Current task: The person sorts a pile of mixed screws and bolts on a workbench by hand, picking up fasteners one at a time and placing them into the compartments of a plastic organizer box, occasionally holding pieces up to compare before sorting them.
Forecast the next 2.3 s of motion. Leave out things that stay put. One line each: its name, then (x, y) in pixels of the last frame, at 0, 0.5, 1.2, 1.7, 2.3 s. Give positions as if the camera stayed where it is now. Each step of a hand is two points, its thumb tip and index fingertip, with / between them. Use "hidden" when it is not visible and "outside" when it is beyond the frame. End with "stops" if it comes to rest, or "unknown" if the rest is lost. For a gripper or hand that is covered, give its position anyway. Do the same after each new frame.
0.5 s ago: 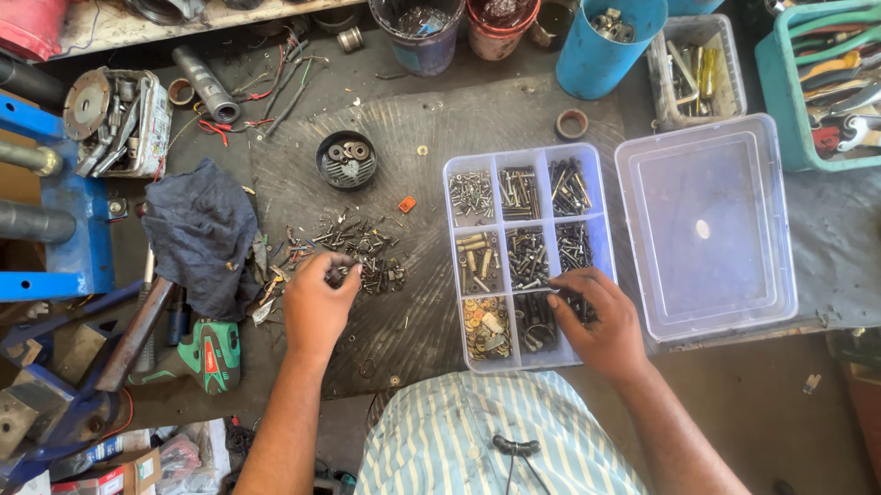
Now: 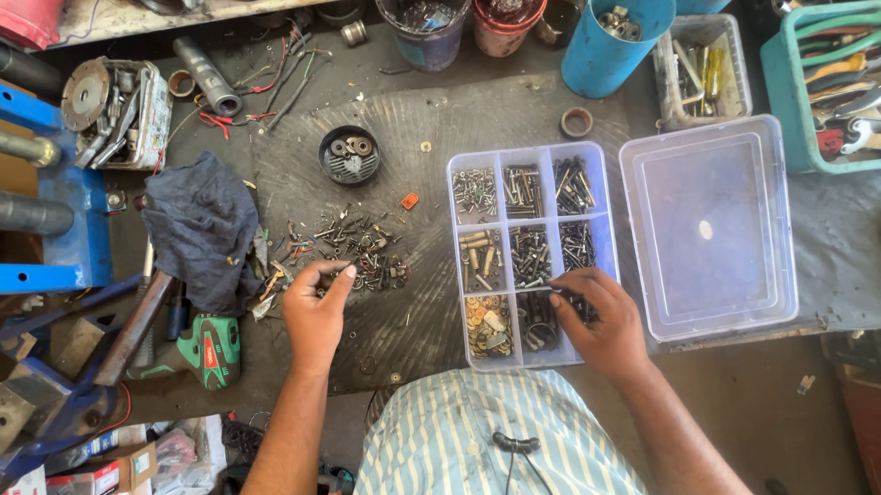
bunch of dark bolts: (328, 281) (434, 314) (479, 323) (493, 334) (493, 341)
left hand: (350, 268)/(347, 264) (457, 318)/(455, 305) (415, 279)/(488, 274) (426, 282)/(492, 275) (439, 286)/(485, 272)
right hand: (556, 298)/(558, 283) (556, 298)/(558, 283) (490, 358)/(500, 293) (487, 365)/(491, 305) (488, 375)/(491, 317)

